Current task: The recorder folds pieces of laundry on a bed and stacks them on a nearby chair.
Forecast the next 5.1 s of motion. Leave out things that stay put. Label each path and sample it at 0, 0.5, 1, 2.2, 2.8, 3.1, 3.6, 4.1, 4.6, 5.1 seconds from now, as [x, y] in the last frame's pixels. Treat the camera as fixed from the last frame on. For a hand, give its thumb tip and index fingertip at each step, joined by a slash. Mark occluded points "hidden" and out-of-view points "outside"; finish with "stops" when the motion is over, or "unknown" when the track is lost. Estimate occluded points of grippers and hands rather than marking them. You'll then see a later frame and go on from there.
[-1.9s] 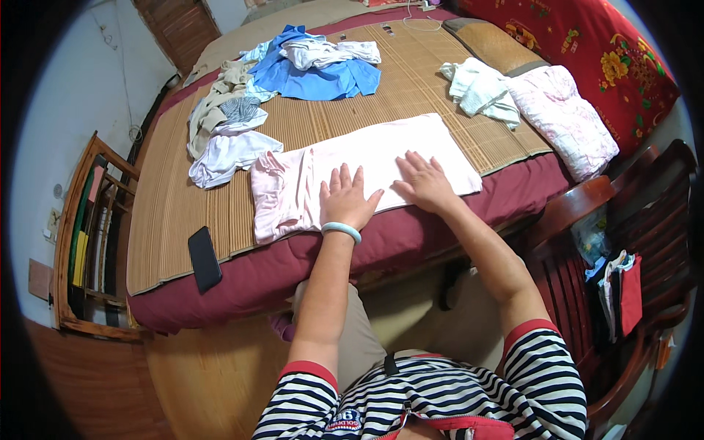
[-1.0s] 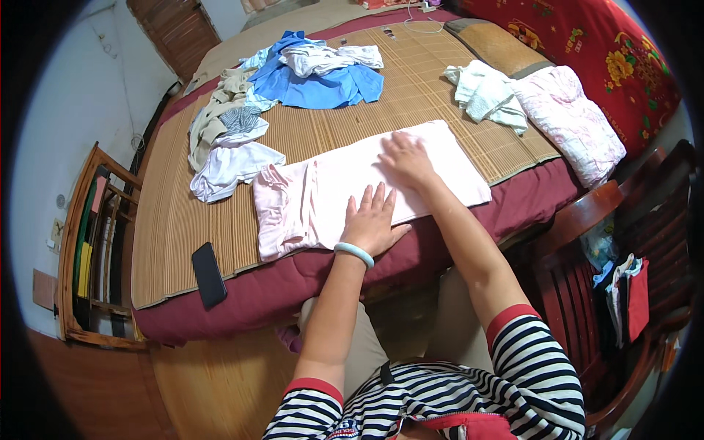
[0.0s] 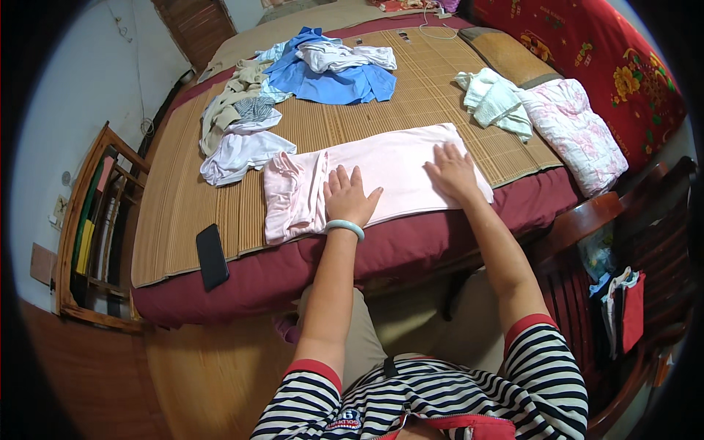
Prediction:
right hand: [426, 164]/[438, 145] [400, 187]/[402, 167] [441, 168]/[452, 150] [418, 152]/[429, 137] [433, 170]/[444, 150] [418, 172]/[424, 155] [434, 169]/[443, 150] [375, 204]/[374, 176] [447, 160]/[461, 143] [412, 172]/[420, 152]

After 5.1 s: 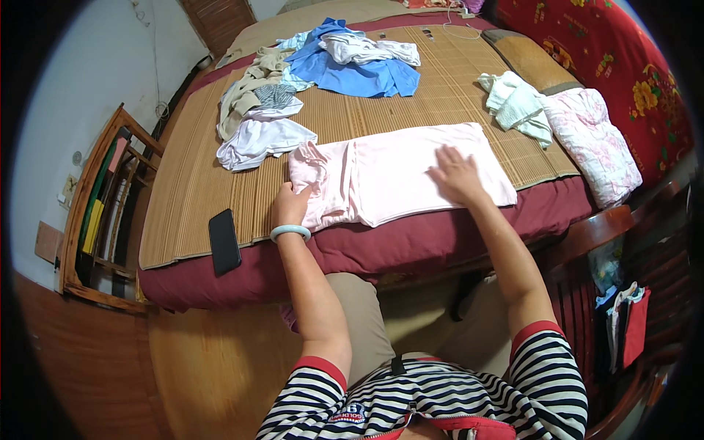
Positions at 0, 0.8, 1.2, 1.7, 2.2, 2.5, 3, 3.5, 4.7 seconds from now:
pale pink garment: [399, 174] [401, 174] [431, 173] [428, 173] [402, 176] [403, 176] [403, 176] [406, 172] [400, 174]
left hand: [309, 186]/[295, 189] [308, 184]/[295, 186] [341, 177]/[326, 176] [342, 172]/[319, 168] [359, 163]/[345, 151] [403, 178]/[399, 167] [428, 210]/[425, 196] [422, 208]/[422, 202] [419, 222]/[421, 215]
right hand: [431, 170]/[439, 150] [490, 165]/[501, 172] [524, 162]/[534, 164] [523, 161]/[528, 161] [414, 188]/[405, 185] [413, 202]/[407, 194] [454, 147]/[444, 136] [442, 118]/[444, 106] [407, 120]/[413, 122]

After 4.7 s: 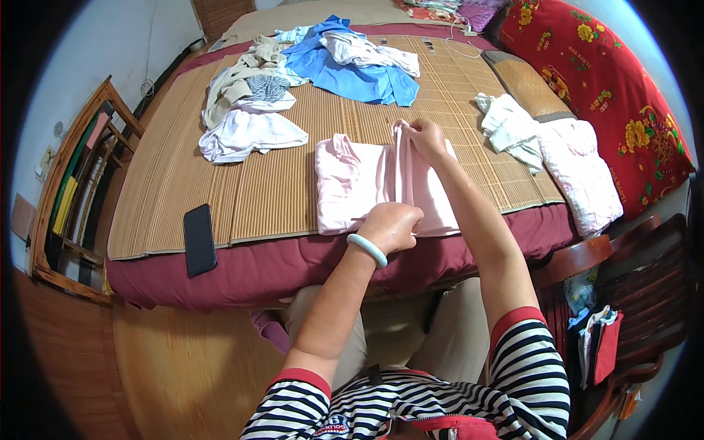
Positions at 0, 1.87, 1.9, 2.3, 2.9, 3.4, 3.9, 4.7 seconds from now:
pale pink garment: [387, 185] [393, 189] [395, 188] [395, 189] [439, 190] [407, 178] [405, 178] [404, 187]
left hand: [407, 237]/[409, 229] [412, 220]/[401, 217] [411, 216]/[400, 213] [352, 190]/[330, 166] [382, 179]/[371, 170] [366, 156]/[377, 167] [373, 184]/[363, 169] [383, 228]/[370, 202]
right hand: [402, 131]/[407, 133] [449, 180]/[462, 181] [447, 183]/[461, 185] [450, 184]/[451, 193] [506, 175]/[496, 177] [380, 176]/[387, 156] [389, 222]/[386, 207] [381, 130]/[385, 126]

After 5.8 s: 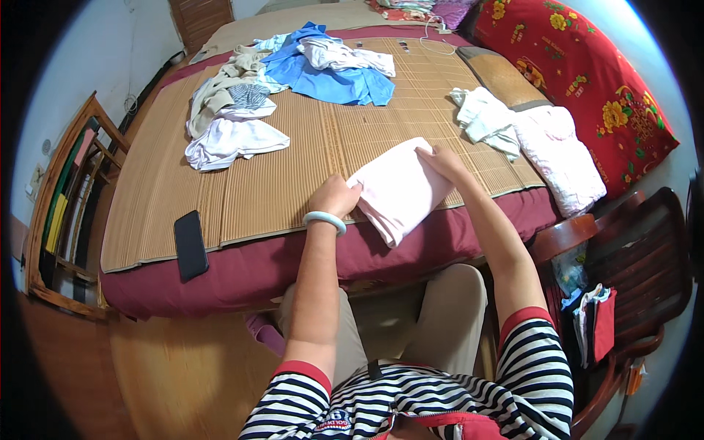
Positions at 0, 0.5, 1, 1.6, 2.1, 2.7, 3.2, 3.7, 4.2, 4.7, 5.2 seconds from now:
left hand: [356, 188]/[342, 190] [327, 161]/[322, 156] [382, 186]/[365, 161] [354, 176]/[331, 157] [394, 191]/[378, 163] [361, 184]/[354, 162] [363, 180]/[346, 157] [380, 186]/[370, 160] [364, 183]/[342, 159] [372, 181]/[358, 154] [365, 174]/[346, 152]
right hand: [418, 150]/[431, 158] [421, 162]/[430, 168] [390, 172]/[402, 152] [410, 166]/[417, 151] [408, 166]/[417, 151] [357, 182]/[362, 164] [404, 163]/[411, 151] [395, 170]/[403, 152] [403, 189]/[417, 164] [384, 179]/[395, 155] [402, 158]/[411, 147]

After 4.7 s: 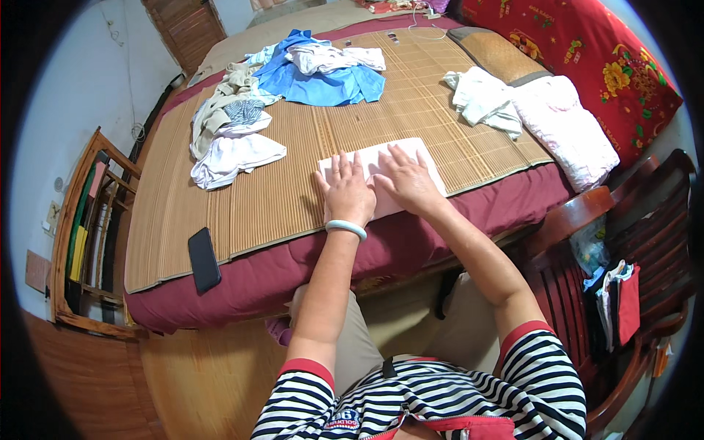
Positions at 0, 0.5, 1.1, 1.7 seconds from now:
left hand: [367, 178]/[351, 154] [361, 172]/[340, 153] [373, 178]/[358, 152] [354, 178]/[331, 159]
right hand: [379, 175]/[387, 149] [397, 151]/[406, 138] [389, 172]/[391, 150] [416, 167]/[425, 149]

